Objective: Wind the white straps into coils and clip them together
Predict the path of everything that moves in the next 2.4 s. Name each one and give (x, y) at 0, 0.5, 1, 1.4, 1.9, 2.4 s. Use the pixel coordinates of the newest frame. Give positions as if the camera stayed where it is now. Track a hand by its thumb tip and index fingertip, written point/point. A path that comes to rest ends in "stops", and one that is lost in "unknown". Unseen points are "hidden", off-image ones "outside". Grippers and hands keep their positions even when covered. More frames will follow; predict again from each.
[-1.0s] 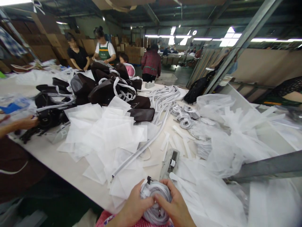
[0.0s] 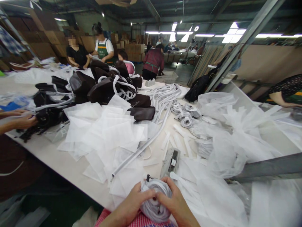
coiled white strap bundle: (156, 200) (156, 202) (156, 204) (157, 205) (158, 201) (158, 192)
left hand: (155, 193)/(155, 185) (154, 197)/(153, 185) (159, 204)/(161, 189) (158, 198)/(160, 191) (159, 197)/(161, 188) (159, 187)/(158, 178)
right hand: (157, 194)/(160, 187) (159, 202)/(159, 188) (161, 195)/(159, 197) (158, 189)/(160, 194) (161, 187)/(158, 184) (162, 183)/(159, 178)

